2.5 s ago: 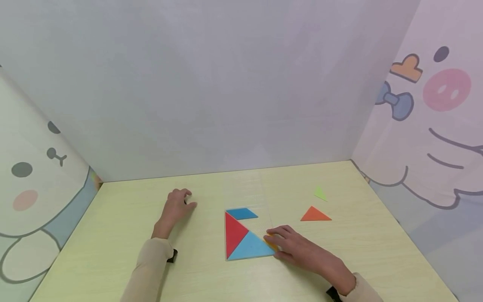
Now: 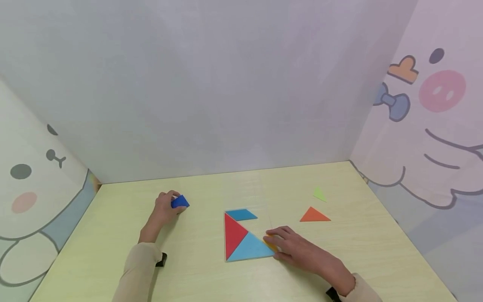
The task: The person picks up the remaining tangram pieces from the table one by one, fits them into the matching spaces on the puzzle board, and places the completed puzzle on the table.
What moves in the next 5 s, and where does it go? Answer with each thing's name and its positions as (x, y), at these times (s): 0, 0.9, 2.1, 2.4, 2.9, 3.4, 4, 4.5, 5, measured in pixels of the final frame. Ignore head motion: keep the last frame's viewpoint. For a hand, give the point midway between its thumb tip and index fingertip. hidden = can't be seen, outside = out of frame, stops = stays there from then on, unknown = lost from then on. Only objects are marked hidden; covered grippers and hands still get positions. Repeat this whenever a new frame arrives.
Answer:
dark blue square tangram piece: (180, 202) (183, 201) (197, 201) (202, 201) (213, 201) (222, 204) (233, 209) (242, 215) (249, 220)
left hand: (178, 204) (178, 200) (192, 198) (198, 198) (210, 199) (219, 202) (232, 208) (242, 212) (249, 217)

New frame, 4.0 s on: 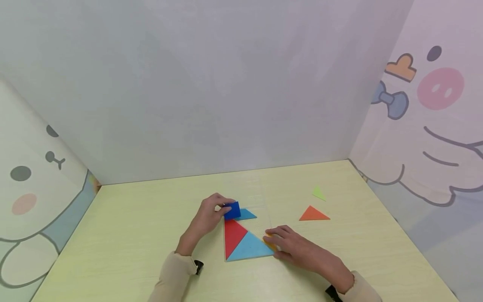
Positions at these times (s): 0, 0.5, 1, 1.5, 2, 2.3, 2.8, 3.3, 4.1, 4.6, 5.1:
dark blue square tangram piece: (233, 211) (242, 216) (249, 221) (253, 225) (257, 227) (256, 229) (258, 229) (260, 230) stops
left hand: (232, 209) (241, 214) (249, 218) (255, 221) (260, 223) (260, 224) (262, 223) (264, 225) (268, 230) (268, 233) (268, 235)

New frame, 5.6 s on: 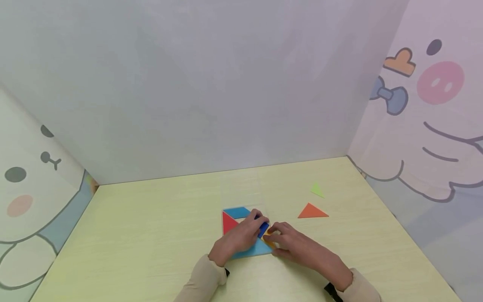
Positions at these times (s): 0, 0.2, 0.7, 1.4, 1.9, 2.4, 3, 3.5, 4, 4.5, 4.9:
left hand: (267, 233) (267, 232) (267, 233) (260, 235) (257, 241) (252, 250) (249, 254) stops
right hand: (270, 250) (270, 251) (269, 250) (269, 251) (269, 251) (269, 251) (268, 248) (276, 234) (286, 223) (296, 213) (306, 206)

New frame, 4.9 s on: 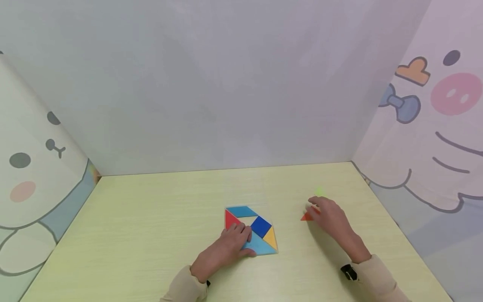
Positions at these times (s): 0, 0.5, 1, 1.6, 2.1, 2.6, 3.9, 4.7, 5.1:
right hand: (311, 209) (317, 203) (322, 201) (325, 198) (323, 197) (324, 196) (321, 196) stops

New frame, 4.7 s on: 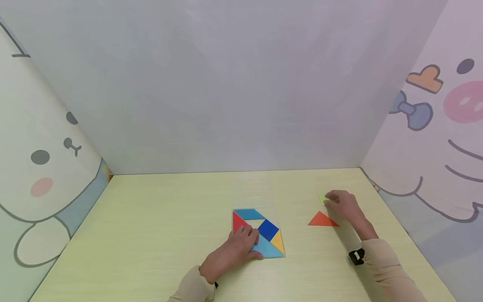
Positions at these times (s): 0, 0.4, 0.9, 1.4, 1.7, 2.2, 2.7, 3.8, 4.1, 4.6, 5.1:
small light green triangle tangram piece: (324, 198) (321, 200) (317, 201) (311, 204) (305, 204) (299, 208) (291, 211) (272, 217) (265, 217) (259, 220) (254, 222)
right hand: (329, 202) (327, 201) (322, 202) (315, 204) (310, 205) (303, 208) (295, 211) (275, 217) (270, 218) (263, 220) (257, 222)

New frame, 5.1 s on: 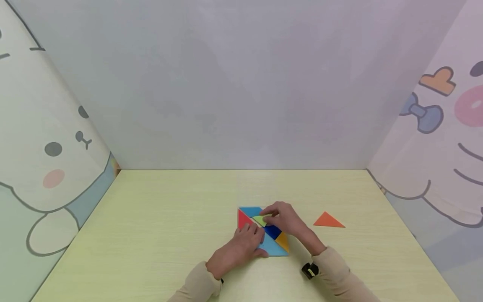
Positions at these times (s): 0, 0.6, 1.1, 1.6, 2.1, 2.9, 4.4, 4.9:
right hand: (263, 220) (261, 221) (261, 222) (263, 221) (272, 217) (291, 217) (319, 219) (325, 220)

